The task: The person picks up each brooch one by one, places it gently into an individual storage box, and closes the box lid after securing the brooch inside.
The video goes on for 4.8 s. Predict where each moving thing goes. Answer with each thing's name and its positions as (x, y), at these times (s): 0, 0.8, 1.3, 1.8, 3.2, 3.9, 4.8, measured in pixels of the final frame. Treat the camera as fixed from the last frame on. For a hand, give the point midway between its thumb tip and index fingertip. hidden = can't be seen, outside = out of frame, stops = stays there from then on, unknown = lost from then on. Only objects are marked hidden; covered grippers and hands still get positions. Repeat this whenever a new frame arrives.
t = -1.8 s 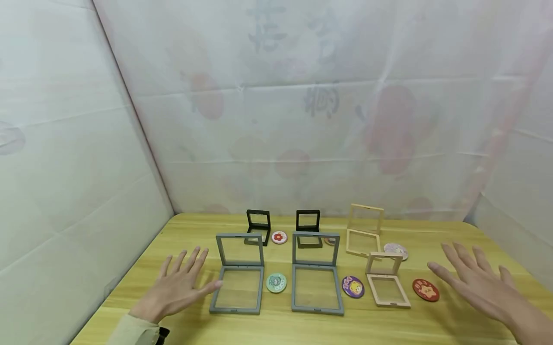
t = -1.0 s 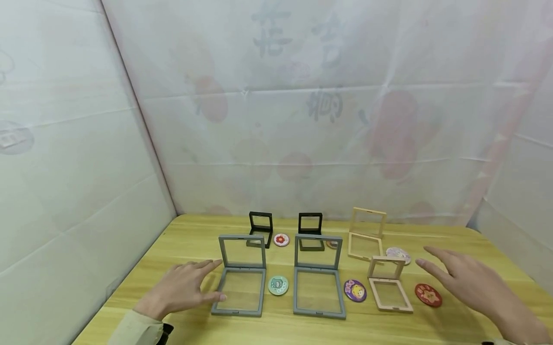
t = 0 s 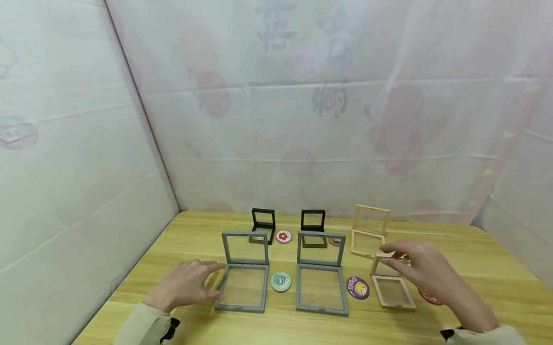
right hand: (388, 260) (342, 260) (323, 264) (304, 272) (279, 289) stops

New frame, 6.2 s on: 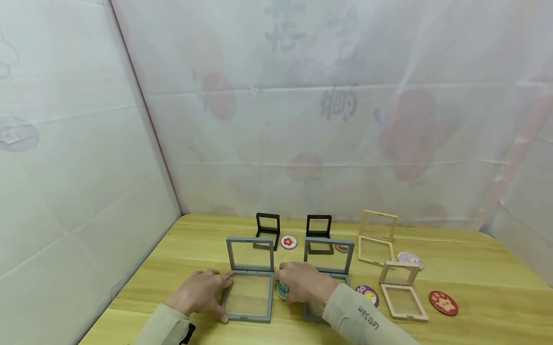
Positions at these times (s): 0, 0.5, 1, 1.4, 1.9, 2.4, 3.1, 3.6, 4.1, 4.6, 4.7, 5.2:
round mint-green brooch: (283, 290) (283, 291) (281, 285) (278, 284) (274, 286) (269, 288) (263, 289) (259, 290) (258, 291) (254, 292) stops
right hand: (285, 300) (286, 299) (285, 289) (281, 290) (275, 294) (270, 297) (263, 300) (260, 301) (259, 301) (256, 301) stops

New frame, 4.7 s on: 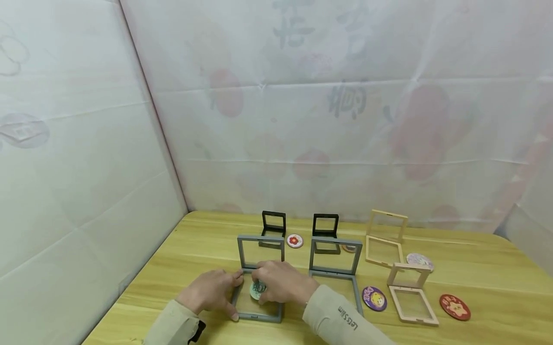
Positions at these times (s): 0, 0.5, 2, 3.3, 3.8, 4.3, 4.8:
left hand: (243, 302) (243, 302) (243, 280) (236, 243) (237, 244) stops
right hand: (260, 301) (259, 301) (262, 289) (286, 260) (285, 257) (285, 246) (283, 246)

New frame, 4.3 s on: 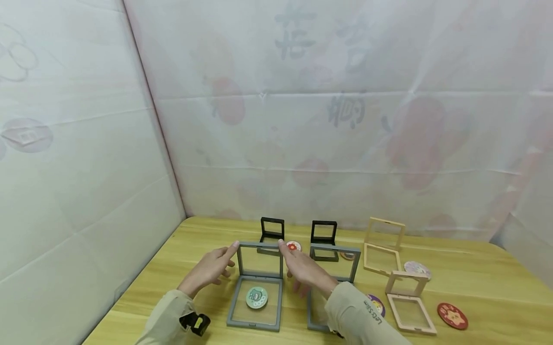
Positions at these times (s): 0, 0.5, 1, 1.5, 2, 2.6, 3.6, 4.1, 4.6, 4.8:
left hand: (236, 249) (240, 249) (240, 250) (240, 253) (242, 257) (241, 263) (240, 272) (243, 277) (242, 283) (242, 286)
right hand: (284, 252) (282, 252) (284, 249) (284, 250) (282, 253) (279, 264) (278, 277) (276, 285) (276, 291) (276, 294)

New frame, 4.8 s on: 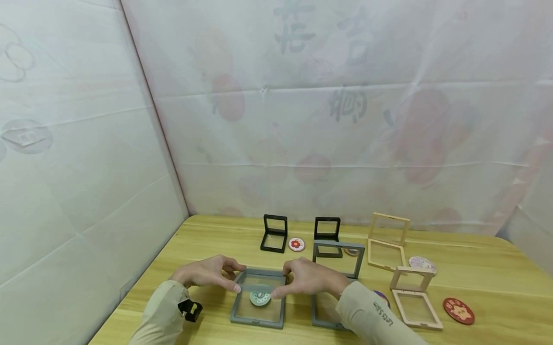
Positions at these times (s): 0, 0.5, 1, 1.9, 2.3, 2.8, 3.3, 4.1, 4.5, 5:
left hand: (245, 283) (243, 291) (243, 296) (243, 307) (243, 309) (243, 311) (244, 310) (244, 300) (247, 293) (262, 281)
right hand: (280, 290) (280, 295) (281, 301) (278, 311) (278, 314) (279, 315) (281, 317) (278, 308) (279, 299) (291, 289)

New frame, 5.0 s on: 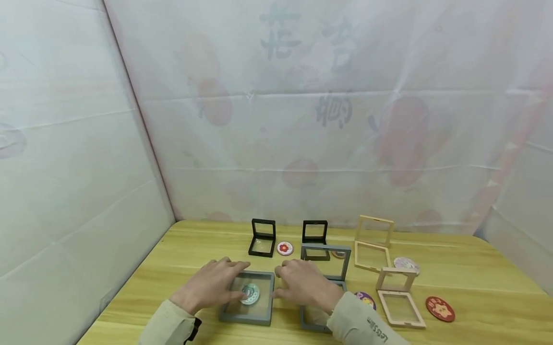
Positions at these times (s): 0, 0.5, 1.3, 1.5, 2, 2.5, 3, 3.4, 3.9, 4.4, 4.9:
left hand: (250, 286) (261, 287) (273, 291) (277, 292) (286, 295) (292, 297) (302, 303) (306, 307) (304, 312) (308, 317) (306, 319)
right hand: (279, 293) (289, 290) (305, 288) (310, 287) (319, 289) (325, 291) (331, 292) (336, 292) (344, 291) (352, 294) (354, 296)

